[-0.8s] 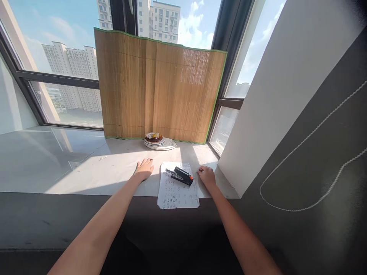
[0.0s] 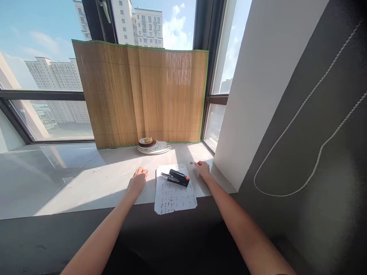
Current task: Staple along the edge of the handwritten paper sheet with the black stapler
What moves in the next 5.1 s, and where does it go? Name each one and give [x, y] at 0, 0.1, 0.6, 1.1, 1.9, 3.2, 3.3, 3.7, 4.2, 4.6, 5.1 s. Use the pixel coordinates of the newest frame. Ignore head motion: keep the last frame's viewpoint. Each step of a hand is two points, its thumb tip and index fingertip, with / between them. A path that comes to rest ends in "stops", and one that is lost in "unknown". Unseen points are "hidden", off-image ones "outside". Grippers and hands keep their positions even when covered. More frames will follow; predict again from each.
black stapler: [178, 178] [178, 178] [178, 178] [178, 178] [178, 178] [176, 174] [175, 175] [173, 174] [198, 170] [194, 168] [195, 168]
handwritten paper sheet: [175, 189] [175, 189] [175, 189] [175, 189] [175, 189] [175, 189] [175, 189] [175, 189] [175, 188] [171, 186] [174, 199]
left hand: [146, 175]/[149, 174] [143, 175]/[147, 174] [156, 165]/[161, 164] [165, 163]/[167, 166] [168, 174]/[168, 173] [163, 174]/[164, 170] [166, 175]/[166, 170] [166, 175]/[168, 170] [169, 176]/[172, 176] [181, 176]/[184, 169] [182, 178]/[184, 173]
right hand: [196, 163]/[196, 167] [195, 165]/[195, 169] [194, 166]/[194, 170] [194, 166]/[195, 170] [195, 167]/[195, 170] [175, 178]/[177, 176] [173, 179]/[174, 176] [171, 178]/[172, 175] [195, 170]/[194, 165] [191, 168]/[188, 161] [193, 166]/[188, 161]

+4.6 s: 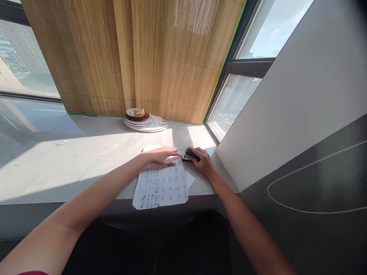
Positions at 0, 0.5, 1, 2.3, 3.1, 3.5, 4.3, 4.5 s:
black stapler: [192, 156] [193, 156] [193, 156] [193, 157] [199, 152] [166, 174] [166, 171] [166, 171]
handwritten paper sheet: [161, 179] [164, 194] [163, 200] [165, 191] [165, 187] [165, 187] [189, 186] [160, 180]
left hand: [175, 165]/[180, 157] [176, 167]/[179, 160] [176, 168]/[178, 162] [181, 170]/[187, 163] [175, 151]/[180, 145] [144, 130]/[142, 134] [130, 122]/[127, 132] [128, 120]/[126, 132]
right hand: [189, 156]/[187, 147] [191, 155]/[186, 148] [193, 155]/[186, 149] [194, 157]/[184, 153] [198, 153]/[198, 146] [165, 173]/[164, 165] [179, 153]/[182, 147] [155, 149]/[159, 142]

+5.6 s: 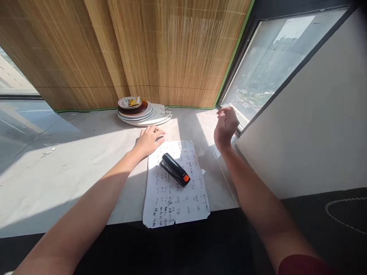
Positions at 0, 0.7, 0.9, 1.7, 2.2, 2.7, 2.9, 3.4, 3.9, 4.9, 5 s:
black stapler: [175, 170] [174, 170] [172, 168] [181, 158] [181, 158] [180, 158] [180, 157] [182, 140] [181, 130] [176, 162] [176, 162]
left hand: [163, 138]/[165, 135] [171, 148]/[177, 146] [171, 147]/[176, 146] [171, 145]/[177, 146] [160, 138]/[167, 134] [159, 137]/[164, 132] [159, 136]/[164, 133] [158, 124]/[162, 124] [161, 128]/[167, 125] [178, 144]/[175, 134] [178, 145]/[176, 133]
right hand: [219, 113]/[211, 114] [167, 175]/[176, 163] [169, 175]/[171, 165] [190, 153]/[189, 151] [193, 158]/[202, 151] [192, 159]/[202, 149] [189, 153]/[197, 147] [180, 146]/[174, 140] [182, 138]/[172, 130] [170, 146]/[177, 142] [173, 139]/[179, 138]

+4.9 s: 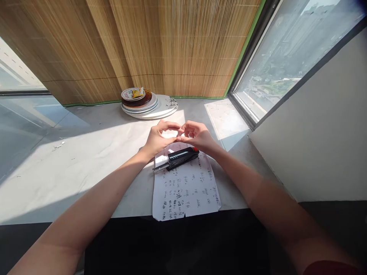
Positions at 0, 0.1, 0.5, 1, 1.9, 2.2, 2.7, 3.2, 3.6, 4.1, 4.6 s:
black stapler: [182, 157] [182, 157] [182, 157] [182, 157] [185, 141] [191, 130] [189, 134] [189, 133] [190, 132] [196, 128] [188, 140]
strip of staples: [179, 131] [180, 129] [160, 131] [158, 123] [161, 122] [163, 122] [171, 134] [169, 134] [170, 134] [177, 131] hidden
left hand: [183, 138]/[180, 128] [183, 139]/[182, 126] [162, 132]/[165, 131] [161, 128]/[163, 127] [165, 120]/[164, 117] [169, 124]/[165, 118] [177, 134]/[174, 132] [178, 137]/[176, 133] [178, 137]/[177, 133] [176, 134]/[174, 128] [183, 142]/[181, 134]
right hand: [175, 140]/[182, 135] [178, 133]/[185, 132] [207, 121]/[208, 121] [204, 123]/[203, 123] [182, 145]/[182, 141] [189, 134]/[190, 130] [187, 138]/[187, 133] [187, 138]/[187, 132] [187, 137]/[187, 131] [191, 134]/[195, 129] [184, 147]/[183, 140]

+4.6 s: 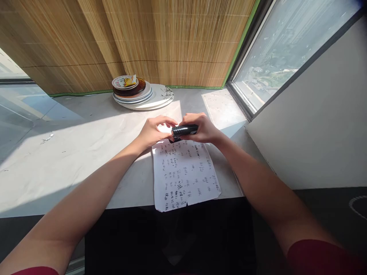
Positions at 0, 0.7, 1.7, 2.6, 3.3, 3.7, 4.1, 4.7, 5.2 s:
black stapler: [183, 132] [196, 121] [195, 121] [194, 125] [195, 125] stops
handwritten paper sheet: [184, 167] [181, 175] [166, 181] stops
left hand: [178, 134]/[177, 126] [178, 139]/[185, 132] [173, 145]/[185, 131] [179, 140]/[182, 126] [176, 140]/[182, 131] [175, 140]/[184, 129] [176, 140]/[184, 126] [176, 140]/[184, 129] [176, 140]/[184, 129]
right hand: [179, 139]/[179, 132] [195, 123]/[189, 115] [193, 124]/[186, 116] [190, 128]/[183, 123] [190, 128]/[184, 123] [192, 126]/[184, 120] stops

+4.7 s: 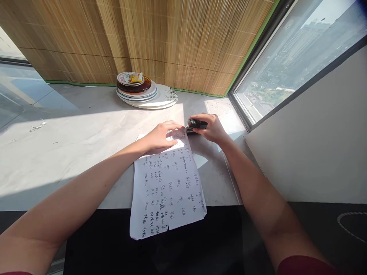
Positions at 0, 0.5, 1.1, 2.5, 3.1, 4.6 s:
black stapler: [197, 125] [197, 126] [197, 130] [193, 132] [191, 133] [204, 155]
handwritten paper sheet: [167, 182] [166, 182] [166, 183] [166, 182] [167, 181] [197, 169]
left hand: [177, 141]/[185, 131] [176, 142]/[186, 132] [176, 141]/[186, 131] [176, 141]/[182, 136] [175, 141]/[182, 135] [151, 104]/[155, 110]
right hand: [193, 129]/[187, 121] [193, 129]/[188, 121] [191, 135]/[186, 128] [187, 134]/[182, 132] [186, 135]/[182, 136] [198, 150]/[205, 146]

